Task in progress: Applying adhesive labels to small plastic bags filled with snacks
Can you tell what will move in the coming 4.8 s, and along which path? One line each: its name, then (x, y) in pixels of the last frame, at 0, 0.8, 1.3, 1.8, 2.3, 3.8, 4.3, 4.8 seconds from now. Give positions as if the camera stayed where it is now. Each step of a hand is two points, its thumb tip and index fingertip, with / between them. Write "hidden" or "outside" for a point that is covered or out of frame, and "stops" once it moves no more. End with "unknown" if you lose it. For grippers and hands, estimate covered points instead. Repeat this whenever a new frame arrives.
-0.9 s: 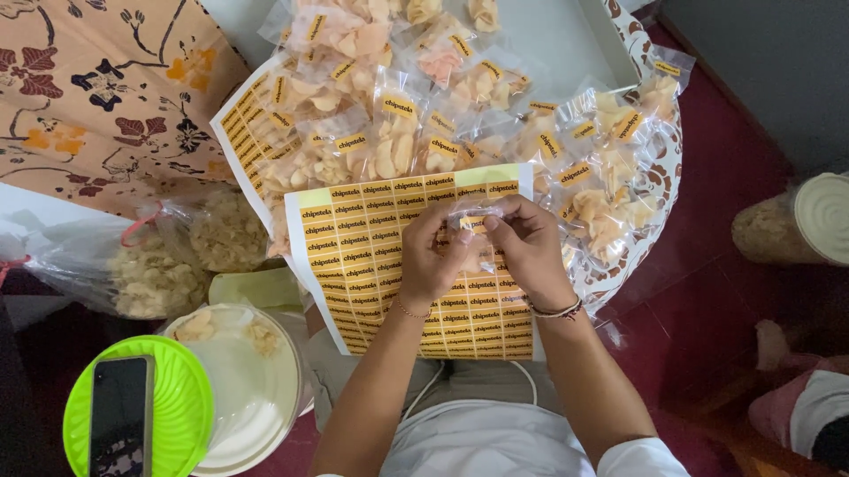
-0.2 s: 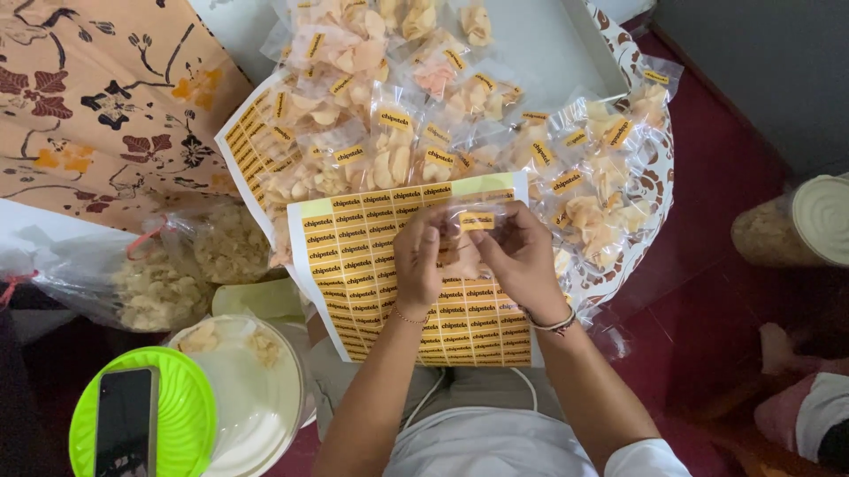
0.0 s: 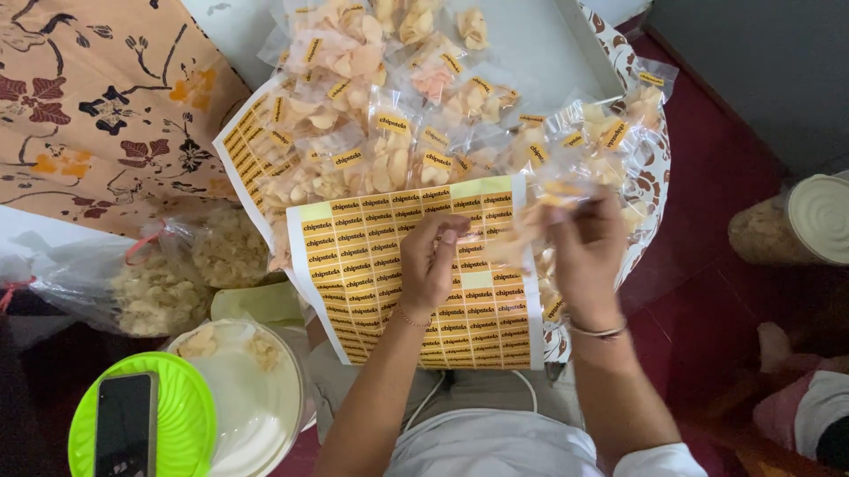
small clear bag of pinkish chips: (539, 219) (687, 160) (549, 202) (610, 159) (712, 163) (647, 163) stops
small clear bag of yellow chips: (418, 21) (418, 21) (418, 21) (418, 21) (418, 21) (418, 21) (424, 12) (493, 152)
yellow chipstela label sticker: hidden hidden hidden hidden (465, 223) (456, 209) (457, 210) (424, 205)
left hand: (451, 230)/(472, 221) (464, 236)/(483, 240) (498, 262)/(492, 229) (475, 240)/(481, 240) (465, 238)/(470, 220) (442, 230)/(456, 206) (446, 232)/(458, 208) (424, 253)/(426, 201)
right hand: (550, 207)/(563, 200) (705, 150)/(709, 156) (573, 182)/(580, 176) (616, 159)/(626, 160) (723, 155)/(738, 155) (460, 52)/(455, 12) (433, 31)/outside (520, 123)/(516, 119)

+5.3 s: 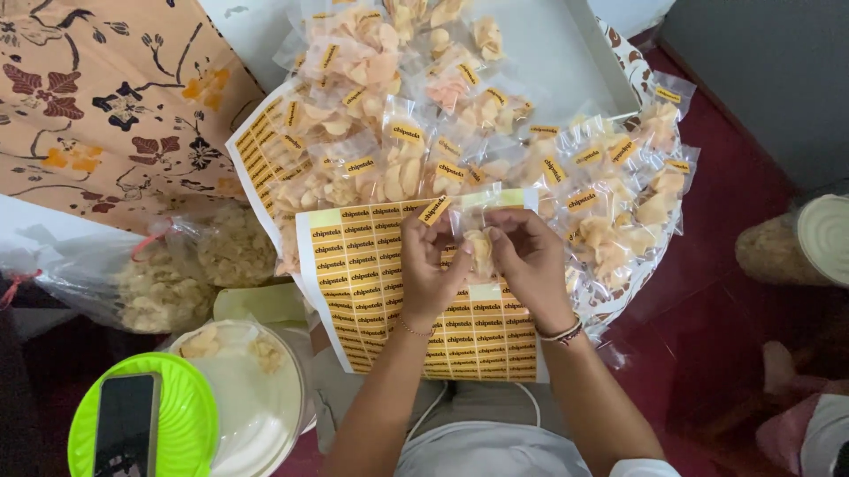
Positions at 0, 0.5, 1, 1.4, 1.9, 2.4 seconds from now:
yellow chipstela label sticker: (434, 209) (474, 234) stops
left hand: (468, 247)/(444, 208) (471, 243)/(474, 232) (471, 246)/(468, 207) (473, 245)/(465, 198) (474, 250)/(466, 203) (474, 242)/(471, 215)
right hand: (494, 231)/(490, 218) (486, 234)/(486, 224) (492, 228)/(492, 235) (502, 226)/(499, 243) stops

